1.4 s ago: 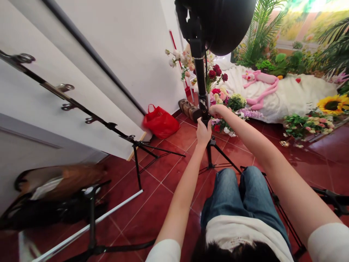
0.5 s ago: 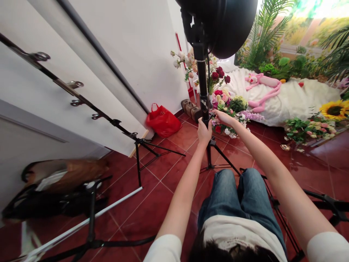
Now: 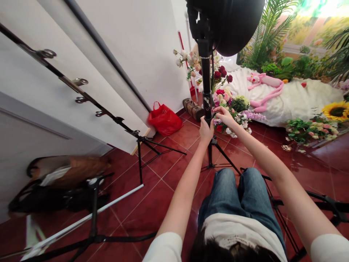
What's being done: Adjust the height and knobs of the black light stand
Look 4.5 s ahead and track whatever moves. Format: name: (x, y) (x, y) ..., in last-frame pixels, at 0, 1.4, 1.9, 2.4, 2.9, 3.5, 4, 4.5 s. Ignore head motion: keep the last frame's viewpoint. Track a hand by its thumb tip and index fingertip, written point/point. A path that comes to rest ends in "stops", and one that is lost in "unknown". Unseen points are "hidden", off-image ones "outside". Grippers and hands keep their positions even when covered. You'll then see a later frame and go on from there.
black light stand with round reflector lamp: (208, 108) (206, 101) (207, 100) (207, 100) (206, 99) (206, 101) (207, 101) (213, 105)
left hand: (213, 119)/(207, 117) (210, 113)/(208, 112) (210, 112)/(208, 112) (210, 112)/(208, 112) (209, 113)/(209, 112) (210, 112)/(208, 112) (210, 113)/(207, 112) (209, 116)/(204, 112)
right hand: (215, 115)/(214, 113) (196, 76)/(205, 79) (216, 114)/(214, 115) (212, 110)/(214, 115) (216, 109)/(212, 117) (213, 106)/(216, 117) (213, 109)/(218, 119) (316, 166)/(309, 171)

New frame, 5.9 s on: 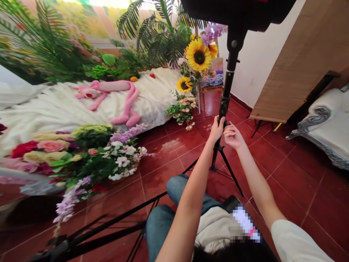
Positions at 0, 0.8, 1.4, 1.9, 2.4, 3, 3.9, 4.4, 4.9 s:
right hand: (228, 123)/(232, 127) (218, 121)/(222, 112) (210, 104)/(216, 112) (212, 76)/(218, 84) (215, 72)/(220, 79) (226, 131)/(232, 134) (231, 123)/(228, 132) (228, 126)/(229, 128) (226, 130)/(230, 128)

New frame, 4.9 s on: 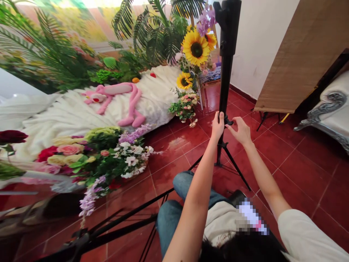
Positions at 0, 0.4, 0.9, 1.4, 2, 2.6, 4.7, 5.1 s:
black light stand with rectangular lamp head: (224, 100) (222, 100) (222, 100) (223, 101) (225, 102) (162, 210) stops
left hand: (222, 113)/(224, 115) (222, 112)/(225, 116) (222, 112)/(225, 116) (222, 112)/(224, 117) (180, 160)/(180, 161) (53, 256)/(66, 249) outside outside
right hand: (226, 125)/(231, 123) (229, 119)/(229, 128) (230, 116)/(231, 132) (230, 115)/(232, 133) (231, 115)/(232, 132) (232, 115)/(225, 126) outside outside

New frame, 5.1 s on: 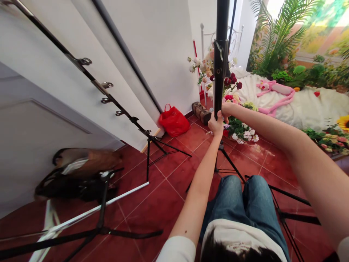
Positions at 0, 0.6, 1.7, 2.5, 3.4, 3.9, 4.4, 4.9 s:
black light stand with round reflector lamp: (218, 98) (218, 100) (220, 101) (222, 115) (222, 116) (222, 113) stops
left hand: (218, 109)/(220, 113) (218, 109)/(219, 114) (221, 110)/(219, 111) (225, 119)/(218, 119) (224, 119)/(218, 120) (223, 119)/(218, 119) stops
right hand: (214, 115)/(219, 113) (221, 120)/(219, 117) (220, 120)/(217, 108) (213, 116)/(214, 107) (225, 119)/(222, 118) (219, 114)/(221, 113) (220, 113)/(220, 117) (227, 114)/(217, 118)

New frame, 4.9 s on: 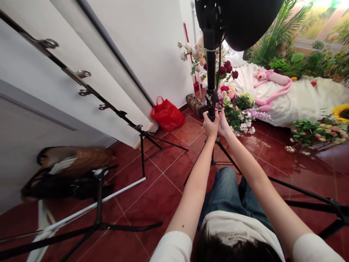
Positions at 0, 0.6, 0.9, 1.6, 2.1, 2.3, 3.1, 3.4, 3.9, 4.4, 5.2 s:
black light stand with round reflector lamp: (211, 102) (212, 105) (215, 105) outside stops
black light stand with rectangular lamp head: (339, 210) (339, 210) (339, 210) (339, 210) (339, 210) outside outside outside outside outside outside
left hand: (215, 112)/(211, 112) (217, 112)/(210, 112) (217, 112)/(211, 113) (236, 139)/(227, 133) outside outside outside outside outside outside outside
right hand: (222, 106)/(211, 111) (218, 105)/(219, 114) (228, 135)/(226, 136) (344, 221)/(343, 217) outside outside outside outside outside outside outside

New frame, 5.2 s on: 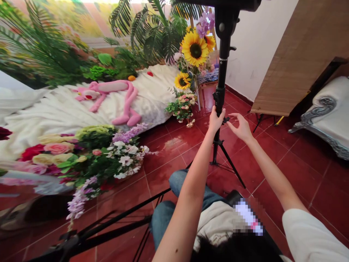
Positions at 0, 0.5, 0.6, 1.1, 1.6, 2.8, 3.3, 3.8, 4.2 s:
black light stand with rectangular lamp head: (219, 100) (219, 101) (219, 101) (219, 101) (219, 102) (219, 101) (220, 105) (220, 116) (220, 116)
left hand: (225, 109)/(222, 109) (226, 107)/(222, 108) (226, 108)/(222, 108) (226, 108)/(222, 108) (226, 108)/(222, 109) (225, 108)/(222, 109) (212, 140)/(214, 138) (71, 239)/(78, 232) outside
right hand: (228, 123)/(228, 116) (225, 122)/(228, 122) (226, 120)/(228, 126) (227, 114)/(223, 125) (223, 122)/(229, 124) (225, 113)/(226, 127) (227, 114)/(226, 126) (224, 122)/(217, 130) (92, 163)/(111, 172)

